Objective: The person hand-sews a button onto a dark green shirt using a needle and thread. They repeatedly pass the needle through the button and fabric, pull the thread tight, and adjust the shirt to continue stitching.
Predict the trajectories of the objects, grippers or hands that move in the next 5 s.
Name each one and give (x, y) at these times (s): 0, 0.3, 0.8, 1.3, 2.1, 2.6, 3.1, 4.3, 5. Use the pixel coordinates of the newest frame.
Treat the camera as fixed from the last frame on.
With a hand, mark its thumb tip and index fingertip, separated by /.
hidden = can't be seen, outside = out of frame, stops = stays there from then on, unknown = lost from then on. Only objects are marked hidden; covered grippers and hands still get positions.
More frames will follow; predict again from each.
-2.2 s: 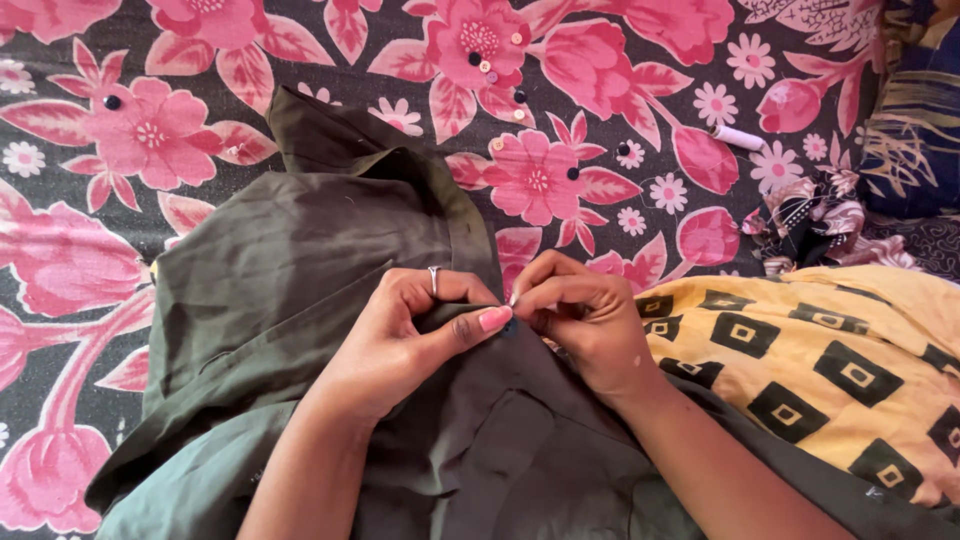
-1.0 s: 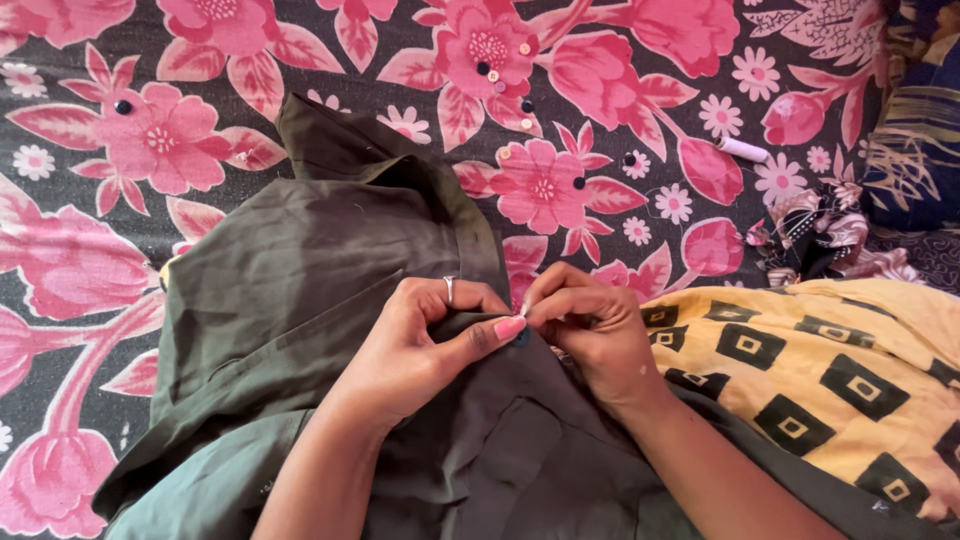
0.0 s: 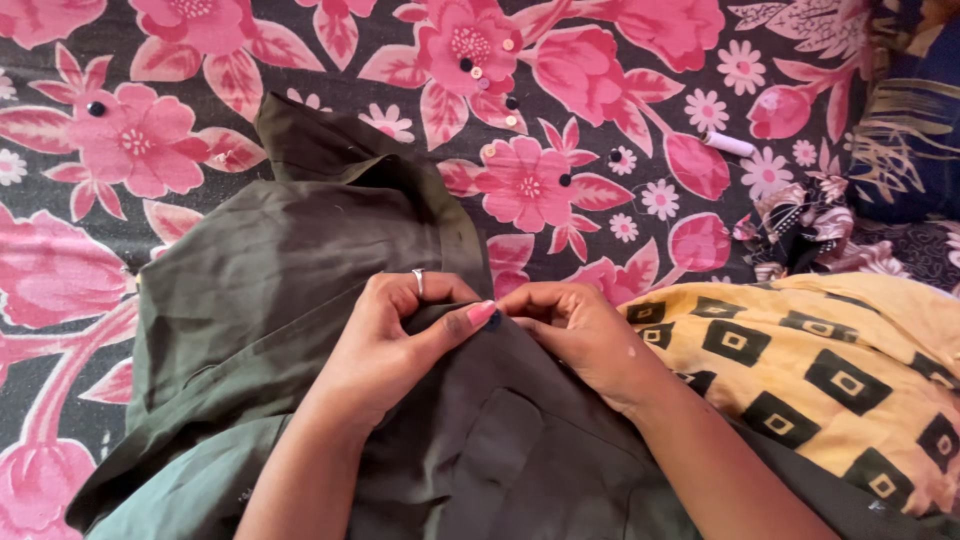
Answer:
dark green shirt: (398, 382) (412, 386) (436, 406) (451, 423) (459, 408) (448, 403) (462, 387) (591, 427) (591, 427)
sewing needle: (499, 307) (490, 299) (489, 316) (728, 277) outside outside (879, 175) (632, 275) (736, 235)
white thread: hidden hidden hidden (583, 314) (684, 276) outside (863, 165) (540, 228) (538, 206)
left hand: (485, 313)/(482, 323) (481, 310)/(475, 319) (472, 315)/(471, 317) (471, 310)/(466, 316) (470, 313)/(460, 321) (465, 310)/(454, 317) (475, 322)/(461, 312) (390, 101)/(416, 123) (276, 78)/(284, 94)
right hand: (509, 324)/(490, 320) (516, 303)/(493, 295) (494, 325)/(499, 309) (716, 243)/(720, 230) outside outside (885, 182)/(892, 165) (644, 285)/(635, 280) (742, 249)/(739, 242)

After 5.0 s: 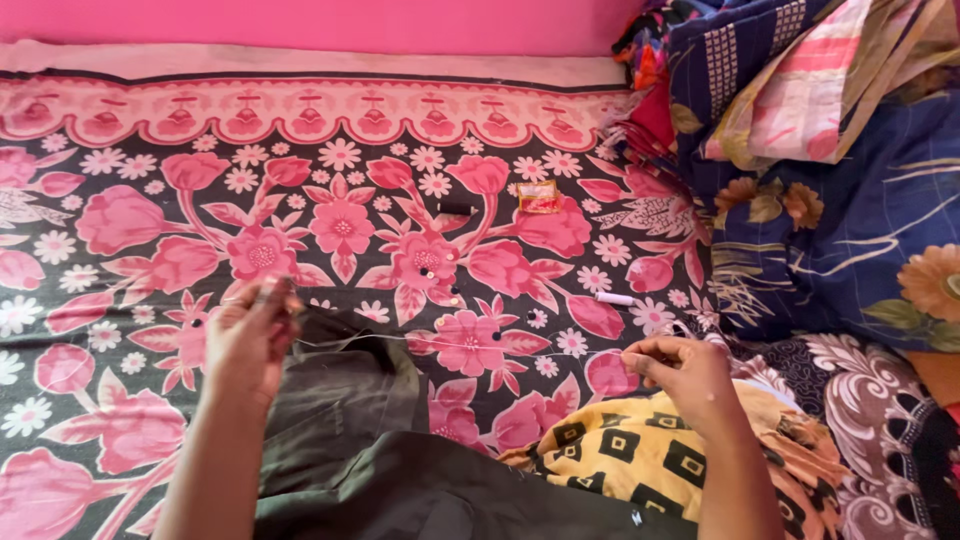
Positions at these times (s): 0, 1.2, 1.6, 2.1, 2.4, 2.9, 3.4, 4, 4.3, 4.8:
sewing needle: (622, 353) (596, 364) (580, 361) (510, 378) (507, 377) (491, 372) (494, 391) (499, 372) (491, 380) (477, 393)
white thread: (450, 343) (421, 359) (407, 366) (376, 373) (364, 372) (360, 379) (360, 382) (373, 379) (359, 376) (358, 378)
left hand: (278, 284)/(282, 292) (227, 300)/(229, 306) (239, 313)/(219, 314) (523, 397)/(520, 360) (491, 380)/(492, 377) (486, 382)/(488, 380) (484, 385)/(483, 385) (479, 394)/(494, 369) (459, 382)/(469, 370) (461, 384)/(466, 374)
right hand: (627, 363)/(629, 357) (601, 369)/(600, 371) (582, 366)/(585, 364) (519, 394)/(517, 373) (519, 388)/(518, 378) (510, 379)/(496, 371) (504, 405)/(501, 407) (516, 374)/(500, 368) (526, 401)/(518, 390) (482, 399)/(477, 395)

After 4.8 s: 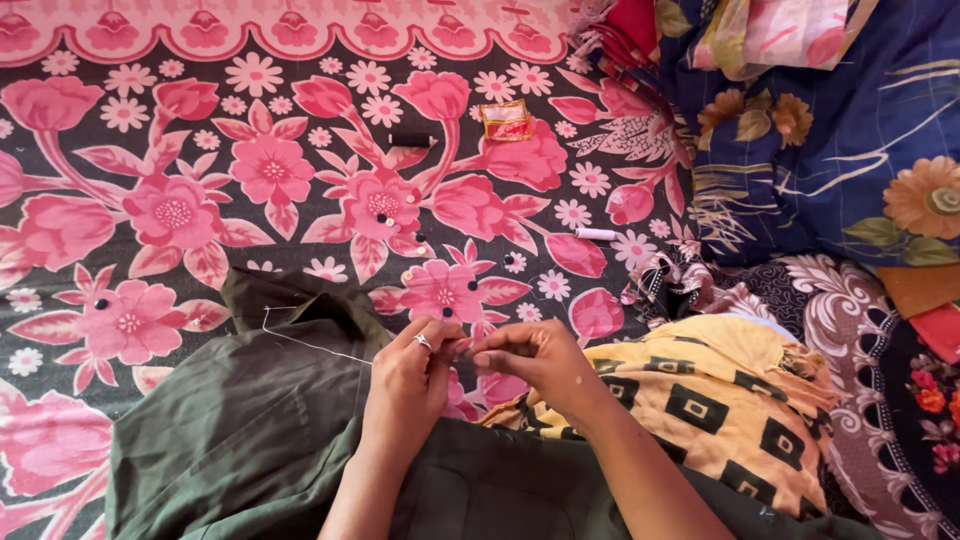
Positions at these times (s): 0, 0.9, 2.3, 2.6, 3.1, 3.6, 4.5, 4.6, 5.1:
sewing needle: (470, 351) (478, 327) (472, 354) (479, 344) stops
left hand: (452, 345)/(458, 334) (466, 362)/(488, 333) (461, 355)/(466, 343) (477, 348)/(476, 344) (475, 343)/(478, 345) (477, 341)/(477, 346) (469, 334)/(464, 337) (467, 331)/(465, 336) (472, 338)/(468, 340)
right hand: (477, 358)/(468, 352) (501, 331)/(490, 326) (492, 353)/(484, 356) (498, 342)/(492, 342) (500, 341)/(491, 339) (500, 337)/(491, 335) (498, 336)/(489, 332) stops

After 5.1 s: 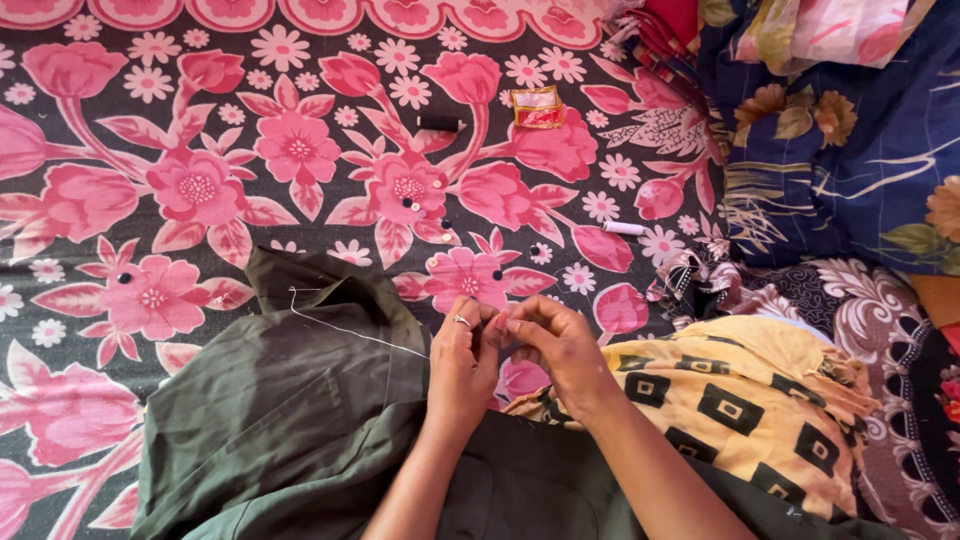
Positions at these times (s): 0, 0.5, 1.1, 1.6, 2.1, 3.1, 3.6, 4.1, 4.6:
sewing needle: (504, 321) (506, 314) (502, 319) (488, 321) (484, 331) (483, 334) (537, 318) (519, 332) (516, 308)
white thread: (367, 337) (368, 337) (362, 334) (363, 321) (354, 315) (354, 311) (360, 310) (369, 319) (369, 317)
left hand: (498, 321)/(494, 324) (497, 317)/(495, 330) (492, 314)/(487, 322) (456, 302)/(471, 316) (442, 303)/(453, 312) (454, 302)/(463, 319) (477, 303)/(483, 315) (507, 342)/(515, 327) (506, 325)/(504, 325)
right hand: (517, 324)/(512, 323) (514, 315)/(507, 339) (516, 325)/(515, 322) (502, 326)/(499, 323) (493, 334)/(491, 337) (494, 339)/(488, 338) (546, 322)/(540, 324) (529, 336)/(527, 337) (541, 309)/(522, 315)

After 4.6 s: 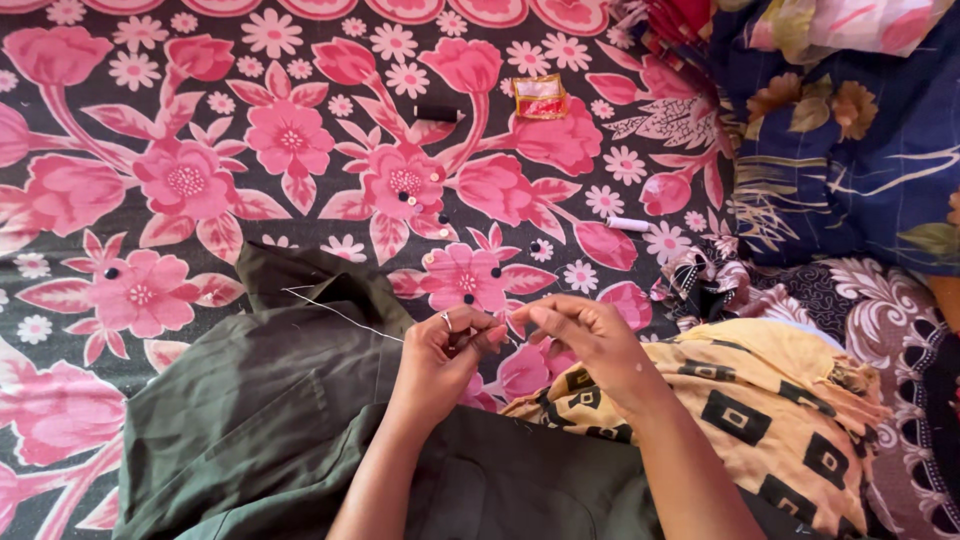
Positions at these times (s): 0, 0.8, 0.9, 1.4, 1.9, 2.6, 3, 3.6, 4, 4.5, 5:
sewing needle: (513, 314) (514, 313) (511, 314) (506, 337) (503, 341) (502, 323) (504, 319) (508, 308) (504, 322) (480, 347) (673, 246)
white thread: (357, 322) (368, 326) (368, 325) (360, 326) (358, 325) (366, 328) (366, 329) (364, 325) (368, 326) (355, 320) (543, 283)
left hand: (501, 331)/(500, 332) (495, 344)/(514, 324) (495, 349)/(518, 326) (476, 340)/(493, 322) (493, 334)/(497, 327) (491, 323)/(485, 326) (495, 320)/(487, 325) (498, 318)/(497, 329) (496, 314)/(494, 325) (442, 302)/(447, 322) (391, 330)/(401, 326)
right hand: (539, 315)/(519, 321) (529, 322)/(520, 312) (526, 320)/(517, 316) (517, 337)/(501, 346) (517, 343)/(509, 342) (515, 326)/(506, 324) (516, 323)/(508, 321) (513, 316)/(494, 330) (520, 328)/(515, 324) (494, 348)/(490, 350) (684, 254)/(680, 245)

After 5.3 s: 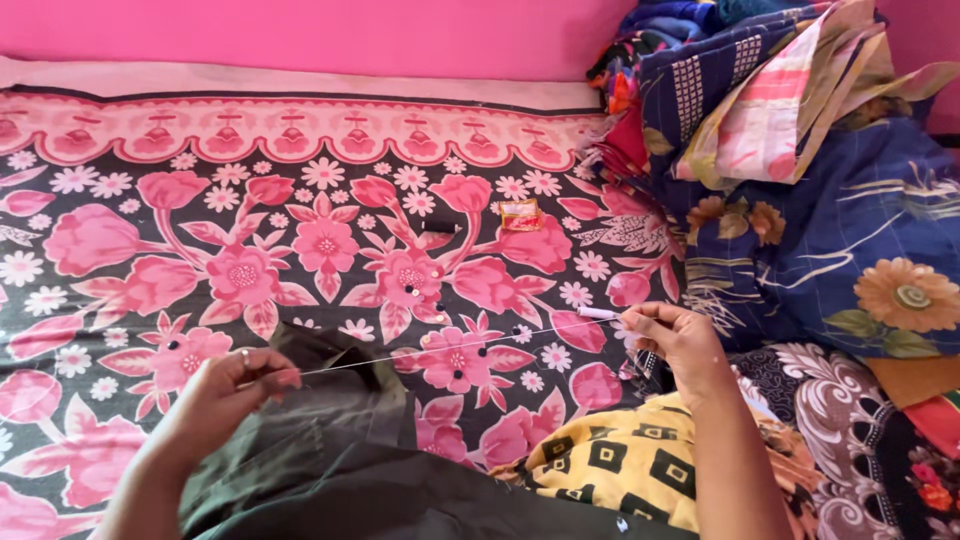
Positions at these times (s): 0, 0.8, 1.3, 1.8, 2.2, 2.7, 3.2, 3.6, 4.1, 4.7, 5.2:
dark green shirt: (360, 468) (360, 468) (360, 468) (360, 468) (360, 468) (360, 468) (360, 468) (336, 494) (327, 507) (338, 502) (317, 478)
sewing needle: (621, 316) (552, 324) (497, 330) (649, 308) (605, 310) (491, 367) (478, 391) (499, 367) (431, 449) (438, 447) hidden
white thread: (458, 343) (407, 330) hidden hidden hidden (483, 374) (473, 389) (446, 416) (414, 449) (429, 450) hidden
left hand: (284, 382)/(292, 385) (394, 339)/(398, 326) (490, 337)/(491, 342) (441, 377)/(427, 371) (440, 370)/(433, 366) (460, 385)/(479, 371) (457, 403)/(473, 388) (384, 494)/(377, 460) (391, 471)/(396, 475) (402, 461)/(406, 459) (359, 477)/(350, 498)
right hand: (631, 319)/(627, 317) (725, 316)/(735, 296) (510, 347)/(503, 321) (658, 311)/(659, 303) (614, 303)/(609, 293) (514, 357)/(498, 366) (491, 396)/(486, 395) (504, 390)/(504, 384) (439, 465)/(437, 465) (449, 443)/(449, 442) (488, 423)/(489, 417)

